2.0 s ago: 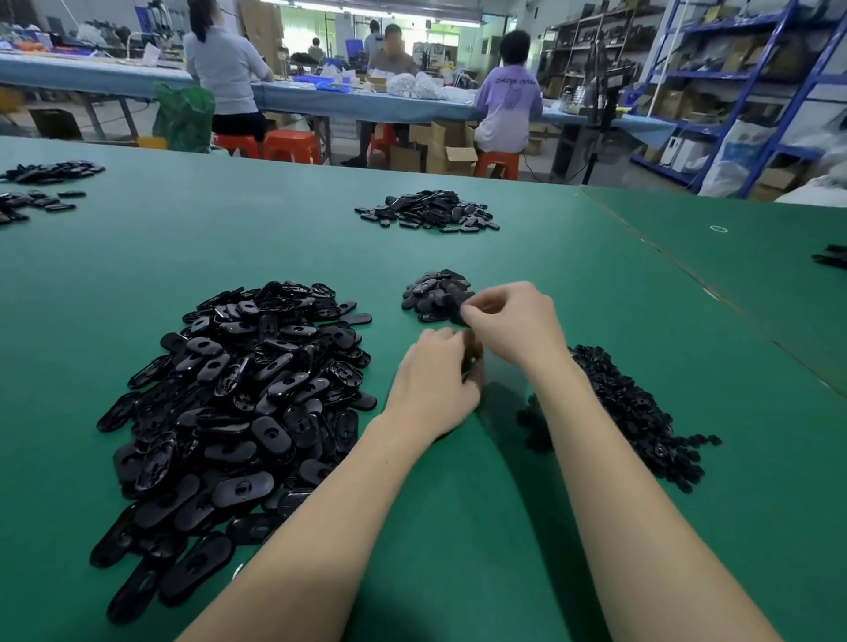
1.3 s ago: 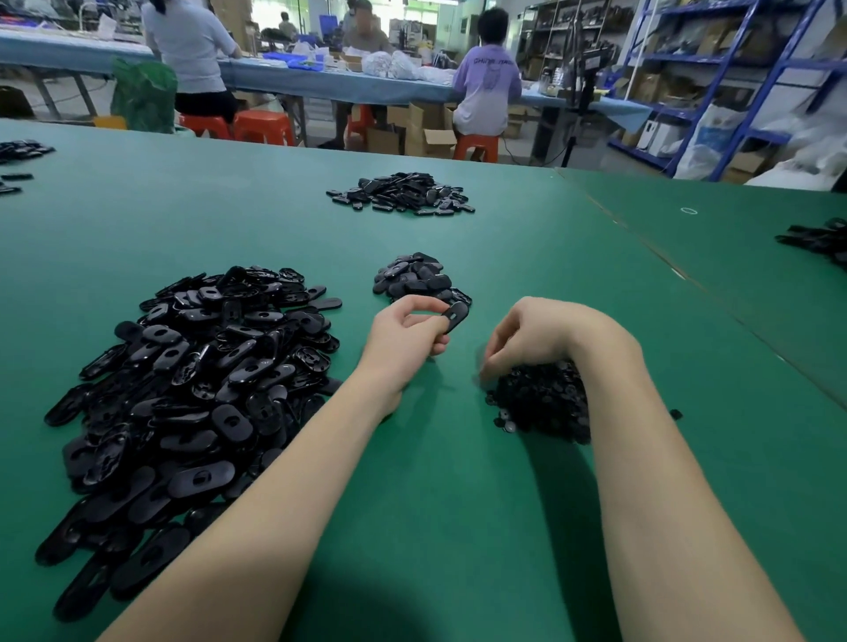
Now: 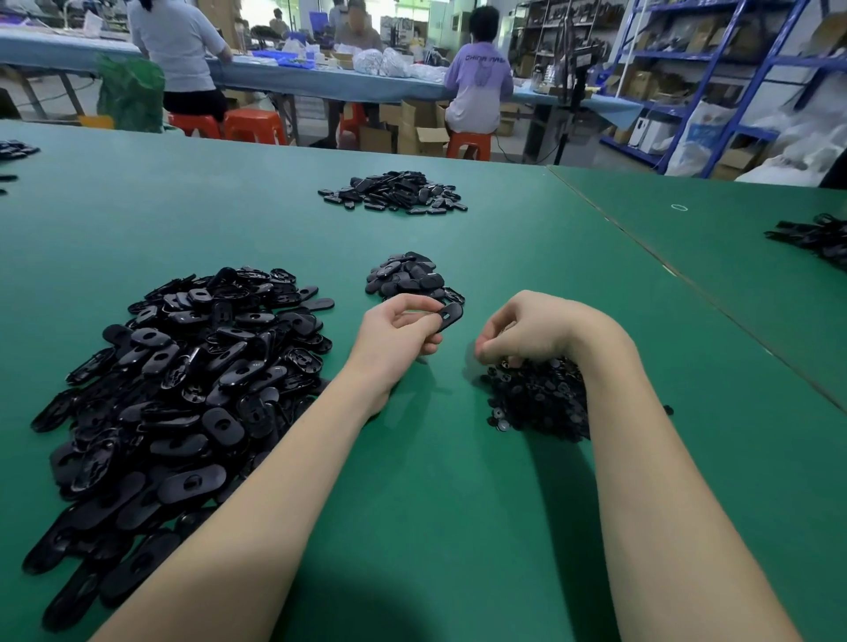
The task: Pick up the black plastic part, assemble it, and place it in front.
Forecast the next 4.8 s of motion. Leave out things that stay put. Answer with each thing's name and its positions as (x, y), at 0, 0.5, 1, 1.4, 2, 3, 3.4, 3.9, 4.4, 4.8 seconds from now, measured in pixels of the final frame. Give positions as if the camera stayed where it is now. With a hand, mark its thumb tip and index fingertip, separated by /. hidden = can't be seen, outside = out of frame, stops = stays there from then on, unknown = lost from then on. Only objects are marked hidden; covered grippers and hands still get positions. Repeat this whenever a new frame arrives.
black oval plastic part: (449, 315) (405, 294) (410, 294) (413, 293) (420, 298) (427, 301) (422, 304) (420, 309) (419, 319) (422, 321)
left hand: (434, 322)/(440, 312) (397, 309)/(406, 282) (395, 290)/(411, 283) (400, 302)/(407, 283) (413, 306)/(419, 288) (417, 308)/(425, 295) (413, 311)/(422, 299) (420, 313)/(418, 303) (418, 328)/(418, 321) (421, 333)/(421, 326)
right hand: (478, 357)/(482, 358) (429, 302)/(426, 300) (424, 303)/(424, 298) (428, 300)/(430, 296) (430, 300)/(432, 301) (428, 308)/(436, 307) (425, 305)/(430, 309) (421, 309)/(428, 310) (427, 325)/(432, 326) (428, 327)/(437, 327)

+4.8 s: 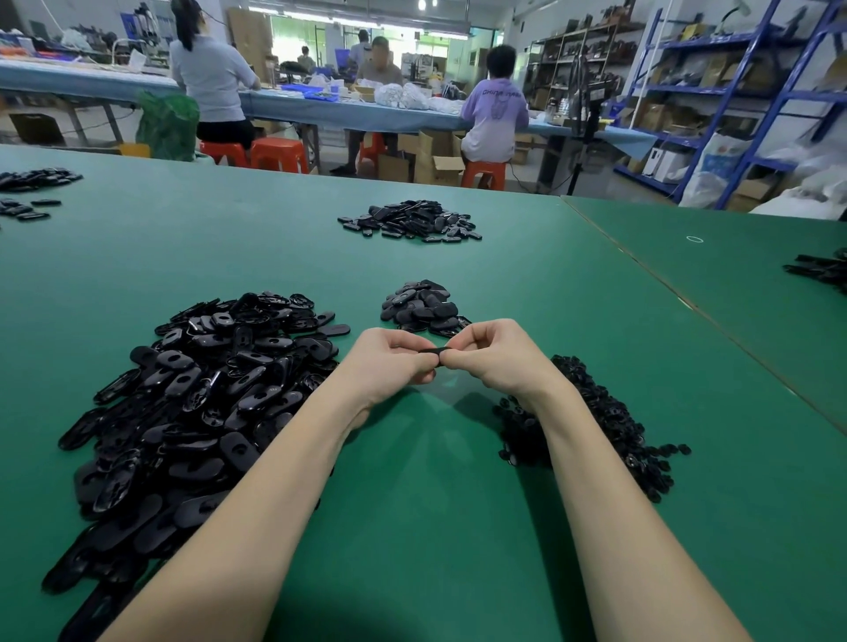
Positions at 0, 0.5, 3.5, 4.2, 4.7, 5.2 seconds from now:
black oval plastic part: (435, 351) (436, 351) (427, 317) hidden hidden hidden
black oval plastic part: hidden hidden (444, 379) (450, 346) (443, 352) (435, 344)
left hand: (434, 362)/(435, 356) (435, 361)/(434, 355) (467, 374)/(454, 374) (447, 358)/(448, 343) (430, 362)/(442, 341) (423, 354)/(432, 337)
right hand: (441, 357)/(451, 357) (440, 358)/(450, 359) (445, 315)/(439, 315) (507, 405)/(494, 394) (492, 402)/(495, 391) (472, 350)/(469, 356)

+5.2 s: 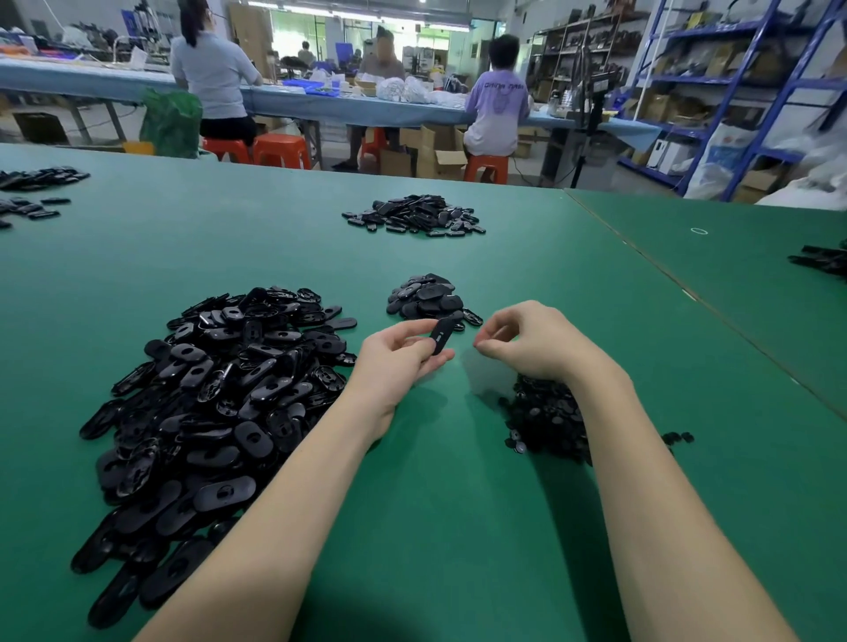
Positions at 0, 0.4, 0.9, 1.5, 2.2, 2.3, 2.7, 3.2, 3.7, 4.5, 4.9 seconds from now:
black oval plastic part: (441, 335) (436, 333) (438, 324) (448, 325) (435, 339) (435, 341) (438, 342) (445, 347) (427, 305) hidden hidden
small black round insert: (476, 345) (456, 324) (447, 323) hidden hidden hidden hidden hidden hidden hidden hidden
left hand: (430, 345)/(438, 329) (443, 337)/(435, 331) (428, 323)/(434, 310) (443, 329)/(444, 320) (438, 349)/(435, 338) (438, 350)/(435, 339) (441, 351)/(437, 342) (434, 355)/(438, 343) (428, 315)/(427, 305) (327, 343)/(352, 334) (325, 338)/(345, 331)
right hand: (477, 341)/(475, 347) (460, 320)/(460, 326) (454, 322)/(452, 321) (452, 327)/(456, 326) (445, 342)/(451, 339) (443, 343)/(450, 341) (447, 345)/(455, 345) (455, 341)/(459, 336) (474, 333)/(471, 335) (410, 367)/(412, 371) (409, 366)/(411, 370)

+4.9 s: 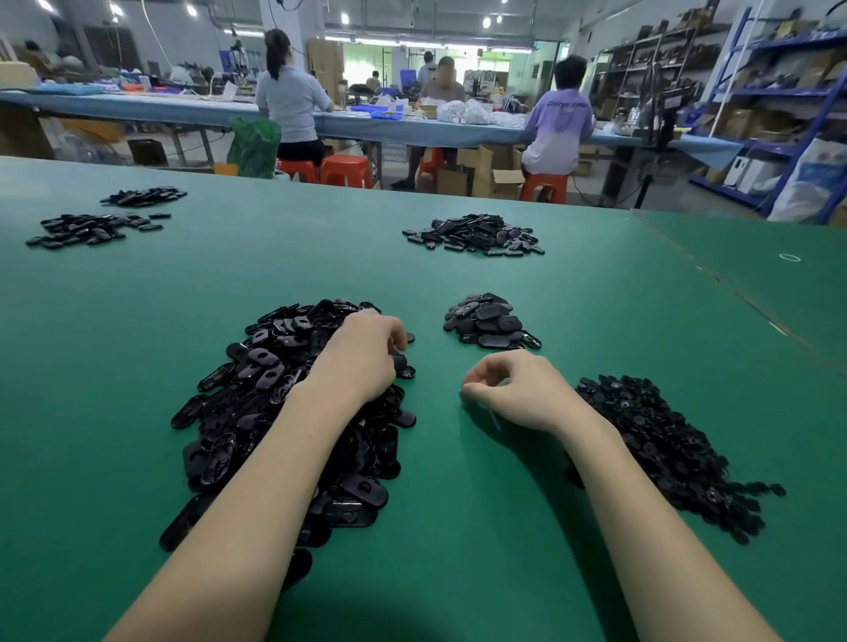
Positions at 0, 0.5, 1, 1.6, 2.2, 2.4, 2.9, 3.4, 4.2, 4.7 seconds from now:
black oval plastic part: hidden (403, 337) (494, 372) (514, 390) (498, 363) (503, 359) (503, 358) (502, 358) (488, 356) (487, 358)
left hand: (385, 352)/(404, 346) (383, 337)/(411, 340) (482, 363)/(494, 356) (504, 394)/(507, 380) (497, 373)/(483, 356) (494, 372)/(500, 353) (493, 371)/(502, 352) (489, 369)/(499, 353) (488, 369)/(492, 356) (488, 368)/(490, 356)
right hand: (465, 385)/(466, 389) (466, 386)/(467, 390) (508, 369)/(506, 371) (547, 439)/(550, 418) (519, 356)/(510, 354) (515, 358)/(515, 357) (514, 357)/(515, 355) (501, 360)/(516, 353) (496, 367)/(508, 366) (497, 371)/(513, 370)

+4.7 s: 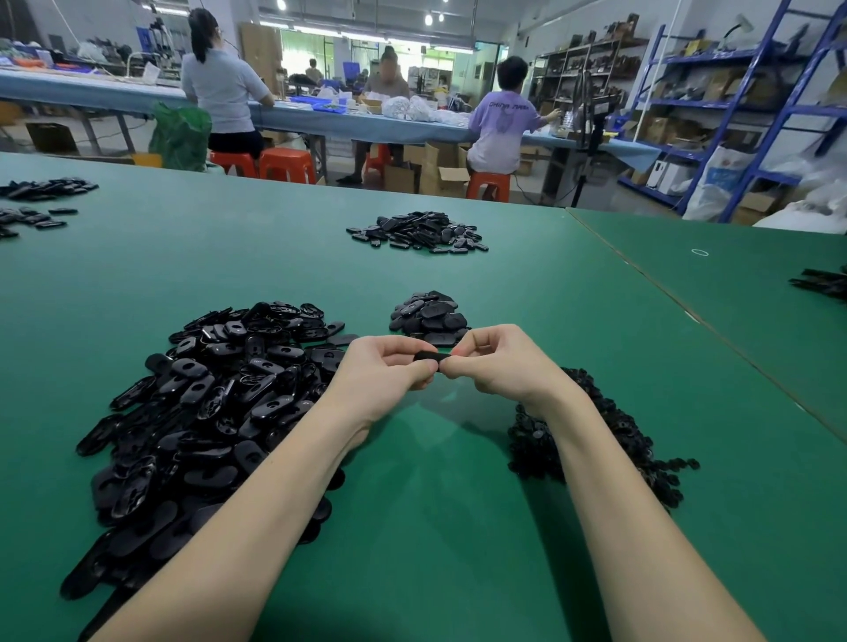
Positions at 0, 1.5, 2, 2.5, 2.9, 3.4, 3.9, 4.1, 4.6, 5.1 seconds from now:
black oval plastic part: (431, 357) (453, 331) hidden hidden hidden hidden hidden hidden hidden hidden
black oval plastic part: hidden hidden (341, 368) (372, 327) (450, 360) (448, 365) (447, 362) (447, 360) (436, 349) (445, 345)
small black round insert: hidden hidden hidden hidden hidden hidden (486, 378) (472, 368) (459, 357) (461, 351)
left hand: (433, 368)/(434, 355) (456, 382)/(438, 391) unknown
right hand: (442, 370)/(457, 368) (460, 334)/(457, 329) (344, 372)/(349, 354) (383, 330)/(382, 335) (459, 355)/(453, 361) (514, 432)/(504, 421) (487, 380)/(489, 379) (470, 368)/(474, 364) (460, 362)/(459, 356) (459, 351)/(460, 348)

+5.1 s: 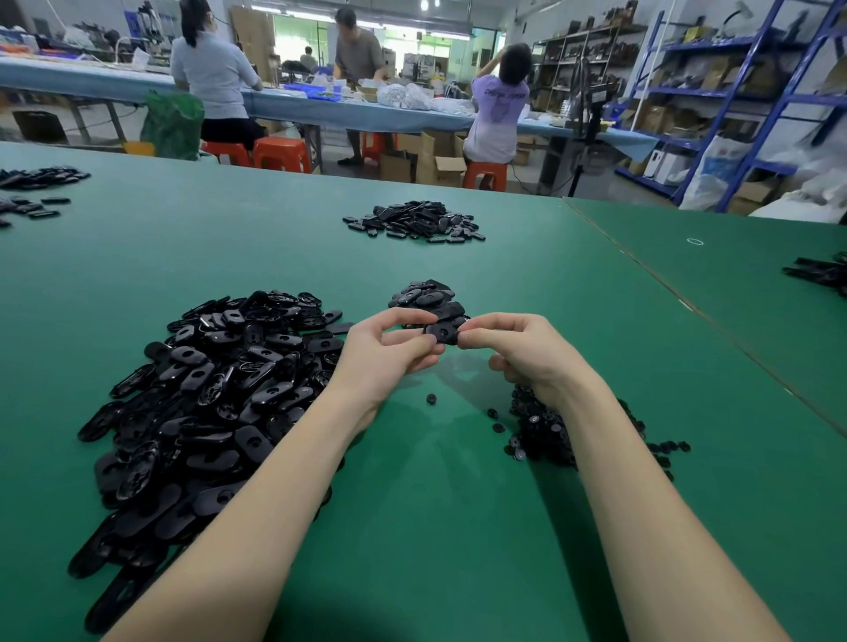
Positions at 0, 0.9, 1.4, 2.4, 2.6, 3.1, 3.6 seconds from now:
black oval plastic part: (442, 332) (445, 343) (438, 343) (435, 346) (432, 344) (421, 347) (434, 297)
left hand: (433, 341)/(435, 323) (446, 355)/(450, 335) (439, 357)/(436, 338) (436, 355)/(432, 345) (434, 353)/(428, 342) (416, 354)/(416, 342) (432, 299)/(430, 290)
right hand: (456, 338)/(457, 335) (451, 345)/(453, 343) (441, 346)/(450, 343) (443, 353)/(455, 354) (440, 352)/(453, 351) (439, 342)/(447, 362) (458, 399)/(454, 401)

